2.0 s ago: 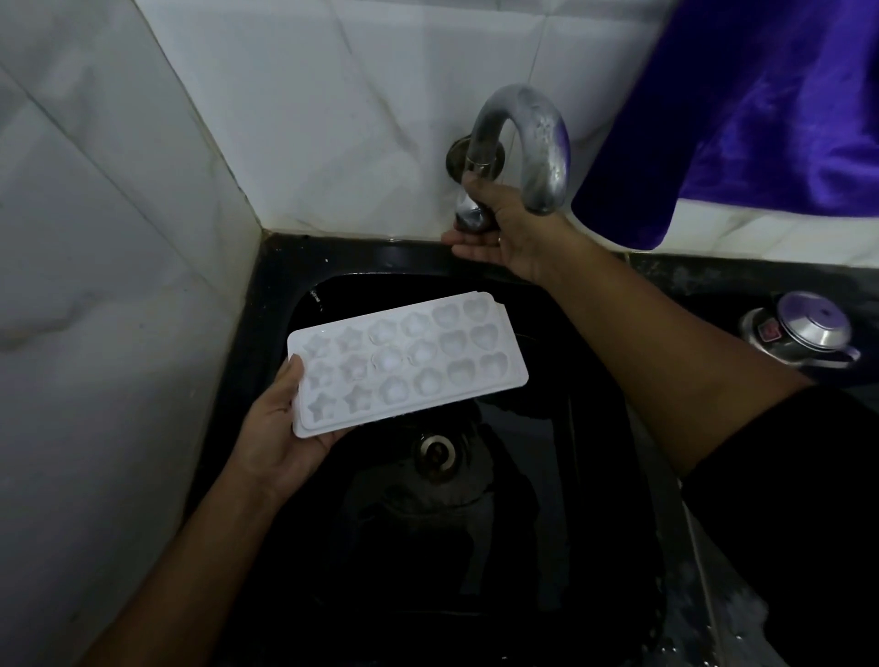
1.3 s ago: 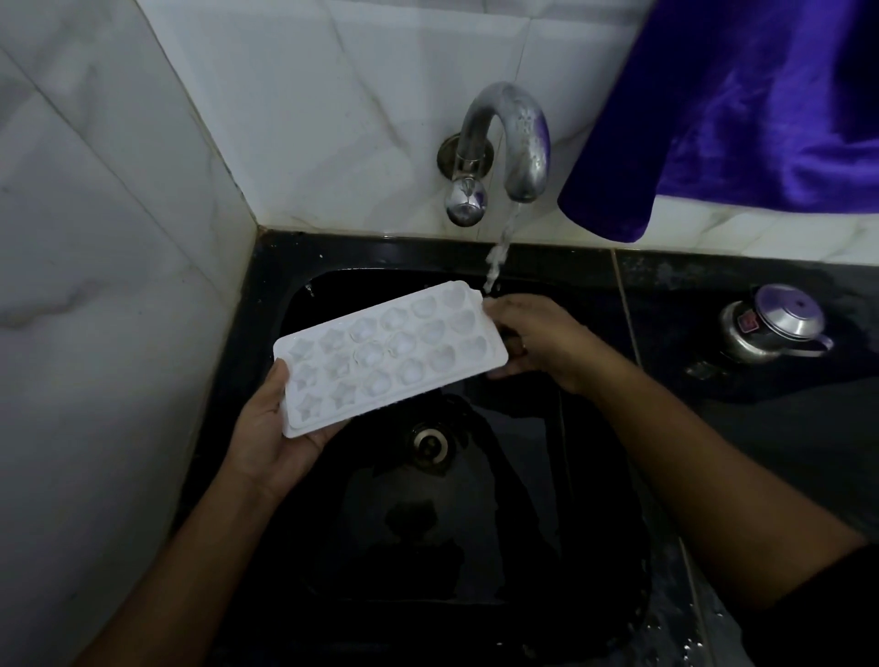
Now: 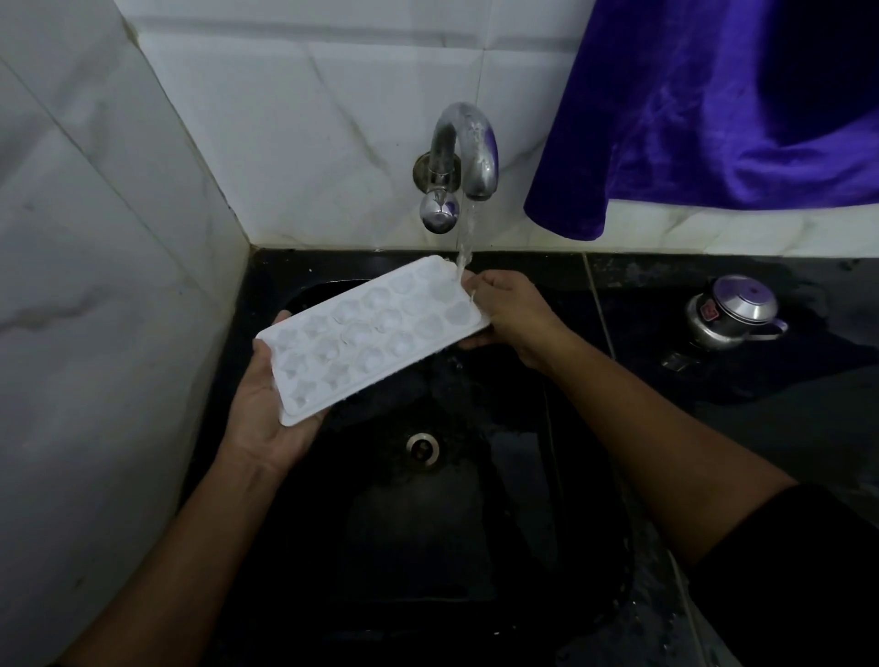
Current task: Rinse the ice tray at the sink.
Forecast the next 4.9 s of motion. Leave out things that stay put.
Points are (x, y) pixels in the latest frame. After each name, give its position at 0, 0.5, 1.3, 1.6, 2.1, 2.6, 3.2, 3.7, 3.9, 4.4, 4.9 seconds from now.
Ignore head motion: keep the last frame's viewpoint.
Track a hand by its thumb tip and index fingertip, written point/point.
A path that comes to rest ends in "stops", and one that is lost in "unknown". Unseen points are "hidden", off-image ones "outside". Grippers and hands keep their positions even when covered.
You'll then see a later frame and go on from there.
white plastic ice tray: (372, 338) (375, 337) (391, 332) (416, 334) (448, 333) (467, 320) (486, 323) (480, 327) (473, 324) (511, 329) (500, 323)
left hand: (274, 336)/(302, 317) (275, 328)/(320, 312) (299, 320)/(339, 309) (319, 316)/(355, 304) (355, 299)/(398, 298) (377, 286)/(420, 286) (388, 290)/(432, 290) (386, 294)/(432, 284) (384, 292)/(429, 287) (403, 299)/(451, 298) (394, 294)/(435, 288)
right hand: (463, 272)/(451, 298) (468, 288)/(458, 272) (436, 377)/(444, 304) (440, 380)/(447, 301) (452, 365)/(459, 289) (453, 401)/(453, 313) (447, 392)/(451, 315) (438, 380)/(446, 309) (434, 406)/(440, 328) (438, 381)/(450, 309) (430, 415)/(433, 340)

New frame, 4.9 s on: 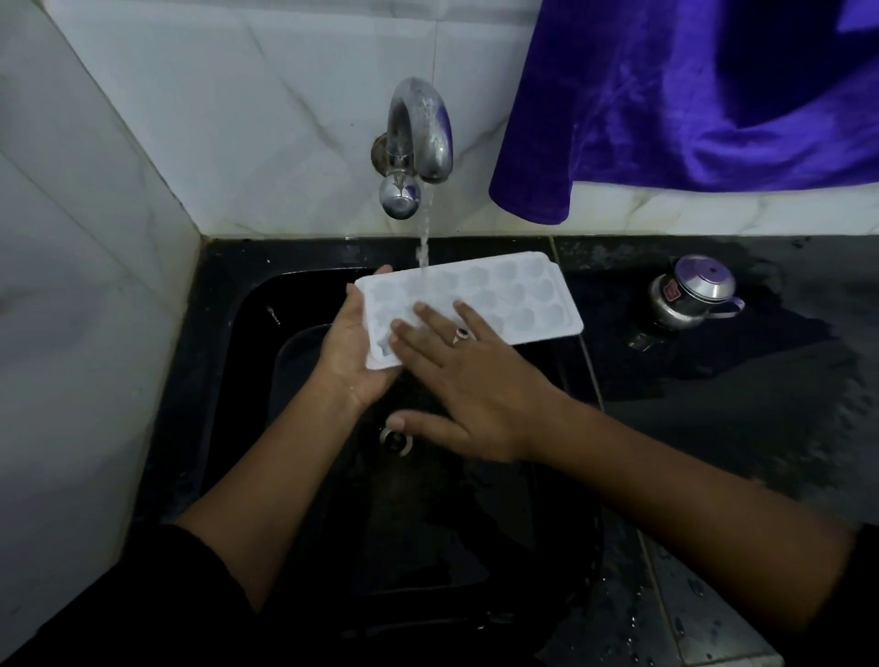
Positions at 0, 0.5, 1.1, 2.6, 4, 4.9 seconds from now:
white plastic ice tray: (467, 309) (486, 321) (463, 317) (420, 343) (356, 327) (407, 326)
left hand: (356, 283)/(400, 276) (372, 292)/(417, 290) (358, 291)/(403, 285) (307, 320)/(347, 306) (241, 322)/(281, 298) (304, 313)/(340, 295)
right hand: (394, 408)/(397, 330) (395, 359)/(393, 309) (395, 370)/(386, 324) (391, 334)/(395, 312) (450, 351)/(450, 321) (422, 378)/(422, 382)

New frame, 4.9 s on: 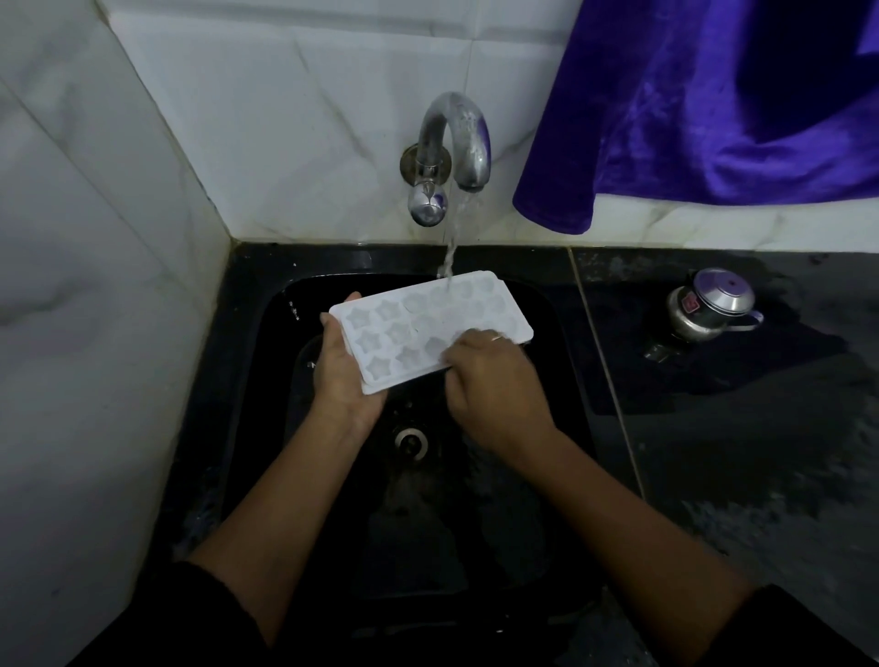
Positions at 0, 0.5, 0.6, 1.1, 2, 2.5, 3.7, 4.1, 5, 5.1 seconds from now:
white plastic ice tray: (430, 330) (443, 328) (435, 332) (428, 344) (421, 339) (408, 345) (415, 331) (435, 333) (398, 345) (411, 346)
left hand: (332, 315)/(366, 299) (341, 314)/(377, 299) (337, 315)/(371, 302) (339, 321)/(370, 316) (332, 321)/(367, 316) (315, 329)/(347, 320) (331, 307)/(362, 308) (371, 303)/(395, 309) (325, 318)/(357, 315) (335, 319)/(367, 317)
right hand: (447, 380)/(446, 384) (432, 405)/(413, 389) (467, 383)/(450, 367) (447, 397)/(435, 371) (442, 400)/(427, 378) (447, 392)/(439, 382) (448, 343)/(439, 351) (471, 333)/(460, 348) (426, 375)/(428, 356) (443, 360)/(443, 354)

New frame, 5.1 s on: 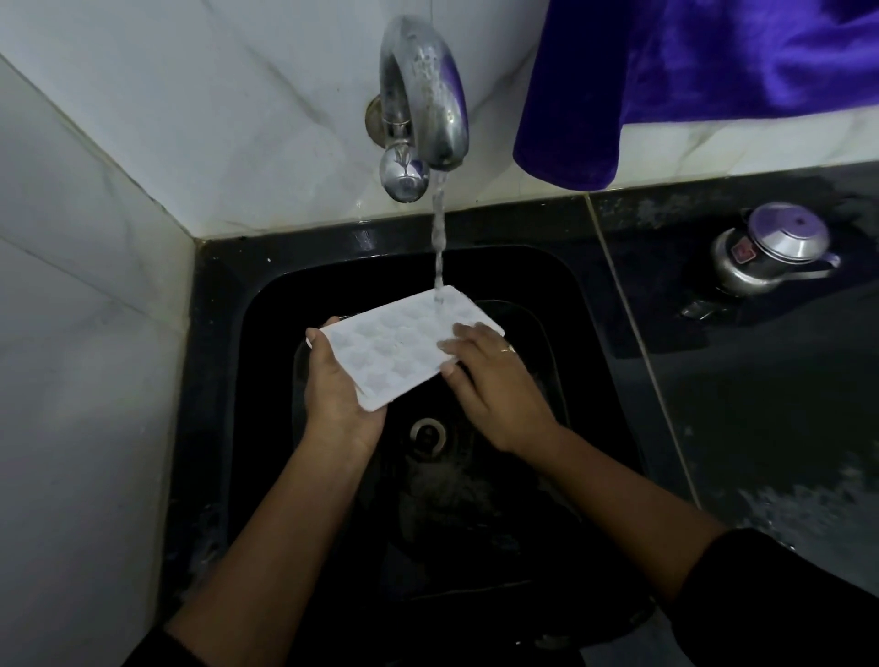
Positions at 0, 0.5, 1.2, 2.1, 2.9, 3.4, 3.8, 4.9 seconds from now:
white plastic ice tray: (409, 345) (411, 350) (443, 352) (458, 362) (449, 359) (433, 346) (443, 344) (439, 356)
left hand: (317, 327)/(355, 317) (318, 328)/(352, 317) (353, 323)/(396, 310) (371, 323)/(415, 315) (369, 315)/(421, 324) (366, 314)/(418, 314) (368, 314)/(427, 306) (355, 327)/(415, 322)
right hand: (447, 362)/(448, 348) (392, 384)/(414, 335) (407, 373)/(408, 330) (424, 368)/(428, 323) (421, 309)/(462, 296) (391, 325)/(421, 301) (428, 309)/(458, 288) (432, 329)/(459, 305)

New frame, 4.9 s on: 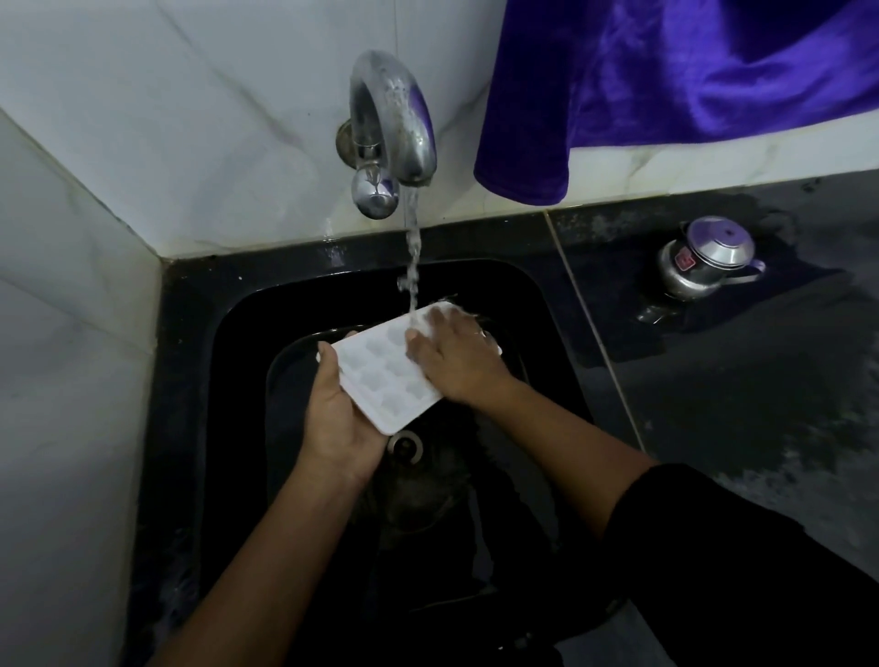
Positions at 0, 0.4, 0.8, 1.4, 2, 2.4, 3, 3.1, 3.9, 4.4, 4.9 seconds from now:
white plastic ice tray: (413, 364) (409, 364) (415, 367) (394, 352) (394, 354) (413, 367) (443, 363) (441, 366) (460, 350) stops
left hand: (331, 339)/(389, 333) (327, 343)/(393, 337) (330, 341)/(402, 335) (307, 332)/(353, 319) (302, 333)/(357, 321) (317, 318)/(362, 332) (451, 337)/(398, 301) (460, 339)/(402, 307) (489, 380)/(441, 329) (456, 372)/(403, 341) (472, 379)/(415, 338)
right hand: (406, 339)/(431, 316) (400, 349)/(427, 319) (373, 354)/(406, 322) (415, 355)/(440, 330) (403, 352)/(433, 313) (486, 308)/(465, 333) (530, 311)/(493, 335) (527, 310)/(492, 335) (546, 310)/(506, 331) stops

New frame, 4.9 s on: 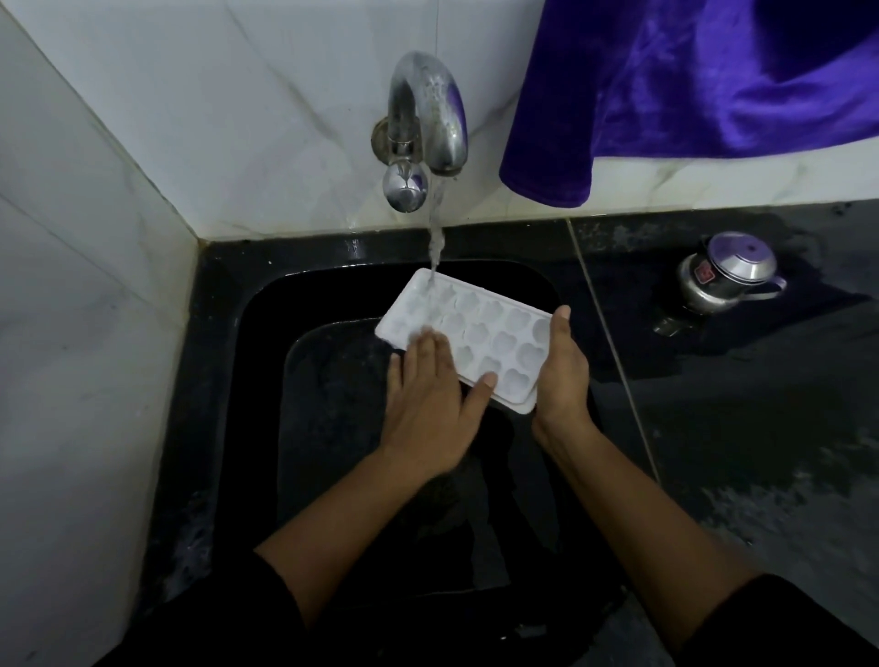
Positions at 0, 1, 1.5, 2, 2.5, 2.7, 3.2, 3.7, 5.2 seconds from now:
white plastic ice tray: (468, 340) (442, 354) (432, 346) (457, 328) (511, 326) (503, 315) (506, 320) (480, 321) (421, 335)
left hand: (484, 371)/(432, 329) (466, 332)/(411, 300) (485, 358)/(459, 322) (379, 295)/(422, 295) (409, 294)/(456, 289) (404, 292)/(449, 290) (400, 295)/(449, 287) (370, 299)/(433, 296) (312, 326)/(368, 314)
right hand: (557, 306)/(517, 322) (528, 309)/(492, 330) (517, 301)/(469, 324) (422, 347)/(426, 304) (433, 356)/(443, 279) (418, 397)/(420, 312) (411, 347)/(420, 274) (415, 393)/(425, 311) (414, 401)/(418, 319)

